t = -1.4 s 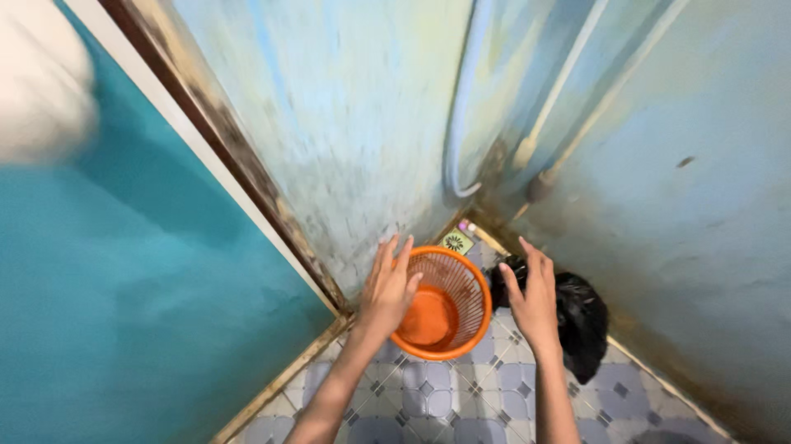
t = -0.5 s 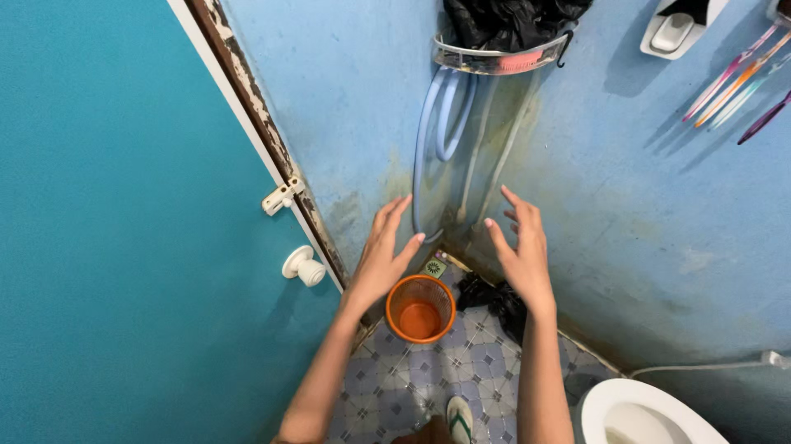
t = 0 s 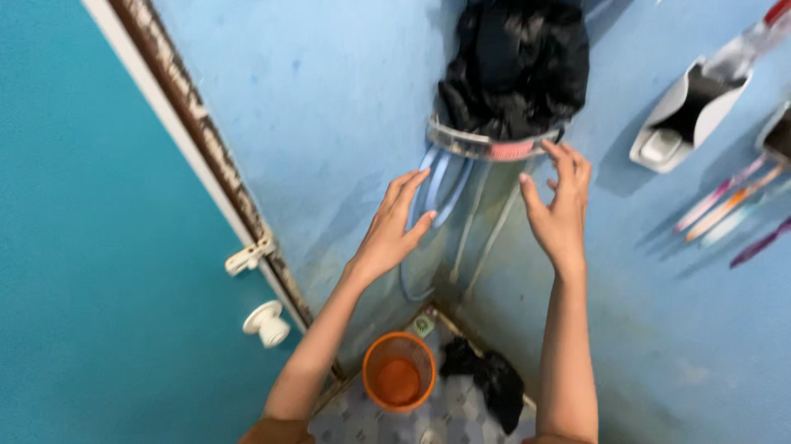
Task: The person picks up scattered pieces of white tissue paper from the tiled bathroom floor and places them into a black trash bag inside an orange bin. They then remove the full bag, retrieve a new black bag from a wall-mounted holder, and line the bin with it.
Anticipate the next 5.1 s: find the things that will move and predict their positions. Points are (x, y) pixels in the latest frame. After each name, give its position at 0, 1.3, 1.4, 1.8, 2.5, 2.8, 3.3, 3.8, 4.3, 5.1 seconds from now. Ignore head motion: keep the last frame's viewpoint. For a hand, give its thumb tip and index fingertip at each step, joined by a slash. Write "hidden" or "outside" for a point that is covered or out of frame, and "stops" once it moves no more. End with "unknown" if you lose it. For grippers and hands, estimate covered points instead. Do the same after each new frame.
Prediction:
empty black trash bag: (517, 68) (521, 137) (511, 177) (447, 285) (426, 321) (464, 331) (496, 293) (452, 370) (460, 340) (395, 324)
left hand: (432, 213)/(424, 168) (440, 181)/(418, 145) (440, 194)/(430, 177) (433, 237)/(439, 229) (440, 246)/(449, 245) (451, 294)/(460, 262) (407, 262)/(414, 238) (401, 348)/(415, 327) (429, 304)/(430, 300) (358, 312)/(357, 317)
right hand: (523, 179)/(547, 142) (600, 182)/(602, 178) (585, 211)/(583, 205) (525, 291)/(558, 244) (474, 330)/(492, 295) (522, 287)/(519, 276) (605, 300)/(600, 278) (524, 358)/(520, 347) (499, 327)/(508, 289) (427, 353)/(418, 325)

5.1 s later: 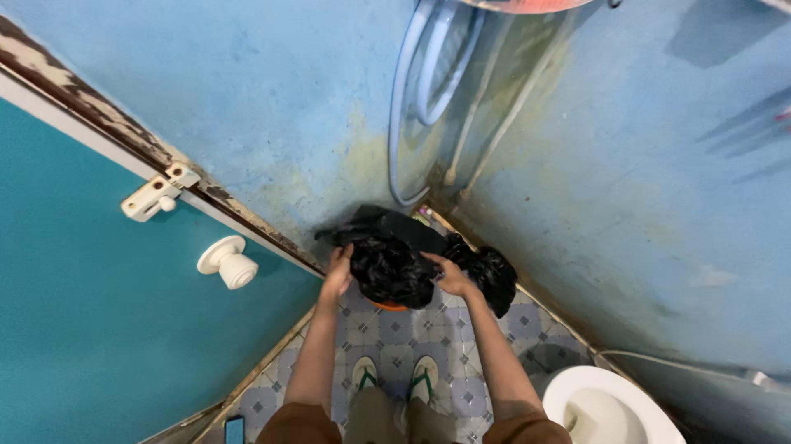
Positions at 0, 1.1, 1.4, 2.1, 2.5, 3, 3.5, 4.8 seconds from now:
empty black trash bag: (388, 257) (364, 273) (364, 277) (346, 300) (341, 292) (348, 294) (345, 292) (359, 294)
orange plastic bin: (391, 305) (391, 305) (391, 305) (391, 305) (391, 305) (391, 305) (391, 305) (351, 323)
left hand: (351, 240)/(353, 243) (361, 264)/(364, 261) (363, 270)/(366, 267) (326, 291)/(331, 282) (323, 286)/(328, 271) (334, 290)/(345, 282) (330, 267)/(338, 261) (333, 270)/(340, 259)
right hand: (432, 279)/(420, 250) (384, 279)/(381, 266) (385, 277)/(381, 269) (359, 304)/(362, 287) (355, 296)/(358, 270) (360, 292)/(360, 280) (357, 287)/(364, 277) (405, 277)/(393, 265)

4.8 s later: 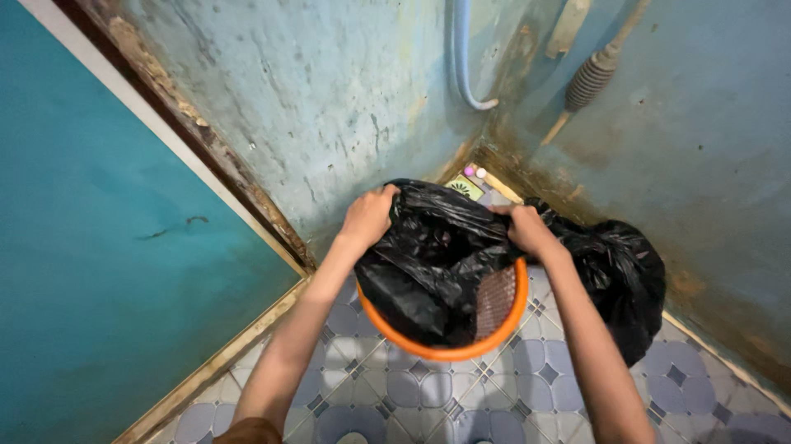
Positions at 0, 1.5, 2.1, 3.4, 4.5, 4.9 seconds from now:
empty black trash bag: (430, 259) (427, 266) (440, 262) (447, 282) (443, 284) (447, 292)
orange plastic bin: (442, 279) (468, 282) stops
left hand: (383, 211)/(394, 190) (375, 212)/(380, 200) (396, 240)/(398, 199) (439, 215)/(449, 196) (409, 212)/(411, 192) (439, 224)/(448, 199)
right hand: (515, 226)/(489, 205) (507, 245)/(488, 226) (550, 256)/(559, 236) (506, 247)/(505, 249) (538, 245)/(527, 231) (497, 246)/(519, 228)

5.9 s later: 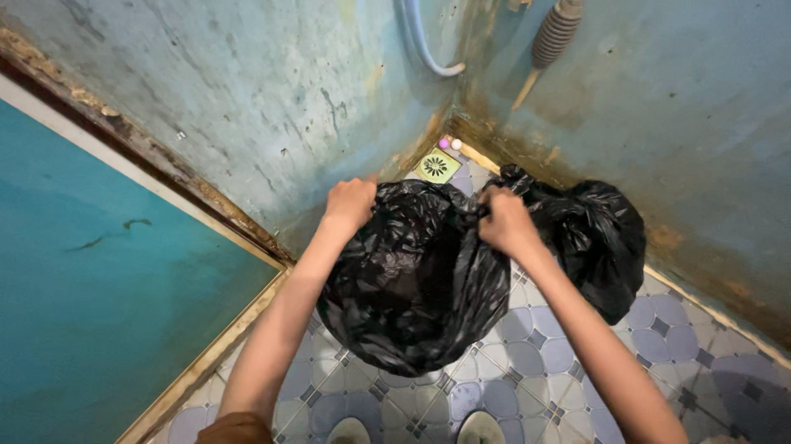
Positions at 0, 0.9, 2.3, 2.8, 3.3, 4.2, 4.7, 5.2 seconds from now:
empty black trash bag: (414, 276) (404, 286) (409, 278) (413, 284) (410, 283) (418, 282) (423, 263) (428, 261)
orange plastic bin: (418, 277) (418, 277) (418, 277) (418, 277) (418, 277) (425, 282) (427, 264) (425, 262)
left hand: (366, 206)/(367, 194) (392, 325)/(397, 297) (412, 212)/(426, 220) (412, 260)/(412, 259) (432, 240)/(425, 238) (380, 211)/(382, 194) (361, 216)/(348, 204) (412, 245)/(417, 232)
right hand: (487, 216)/(483, 198) (482, 208)/(481, 204) (476, 198)/(470, 199) (497, 202)/(495, 199) (490, 207)/(479, 212) (480, 239)/(477, 233) (516, 207)/(492, 205) (440, 260)/(431, 238)

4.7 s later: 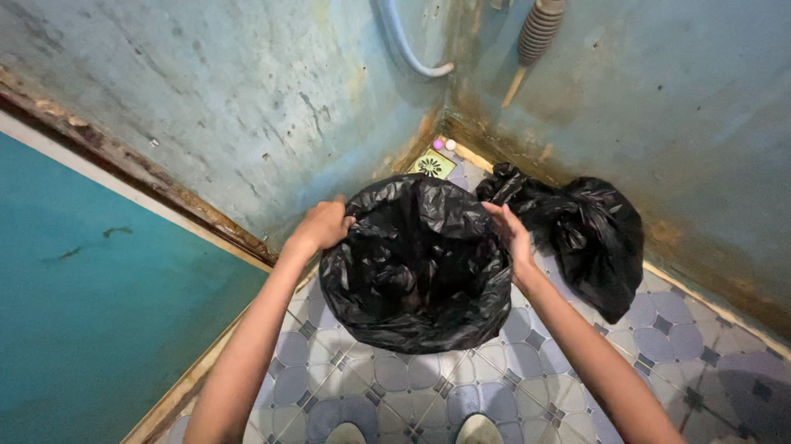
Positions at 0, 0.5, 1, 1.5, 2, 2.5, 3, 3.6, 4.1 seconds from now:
empty black trash bag: (417, 265) (421, 263) (418, 266) (411, 264) (426, 276) (405, 242) (398, 241) (401, 234) (401, 234)
orange plastic bin: (417, 266) (415, 265) (415, 265) (415, 265) (426, 276) (405, 243) (398, 243) (401, 235) (401, 235)
left hand: (352, 220)/(339, 208) (403, 248)/(408, 234) (400, 275)/(403, 245) (387, 347)/(397, 338) (401, 351)/(416, 332) (331, 273)/(340, 267) (311, 278)/(363, 253) (379, 223)/(398, 194) (413, 192)/(429, 169)
right hand: (507, 206)/(483, 205) (432, 261)/(423, 240) (438, 281)/(422, 252) (447, 277)/(454, 250) (442, 363)/(421, 340) (465, 296)/(449, 276) (463, 304)/(442, 269) (486, 225)/(481, 200) (522, 200)/(531, 169)

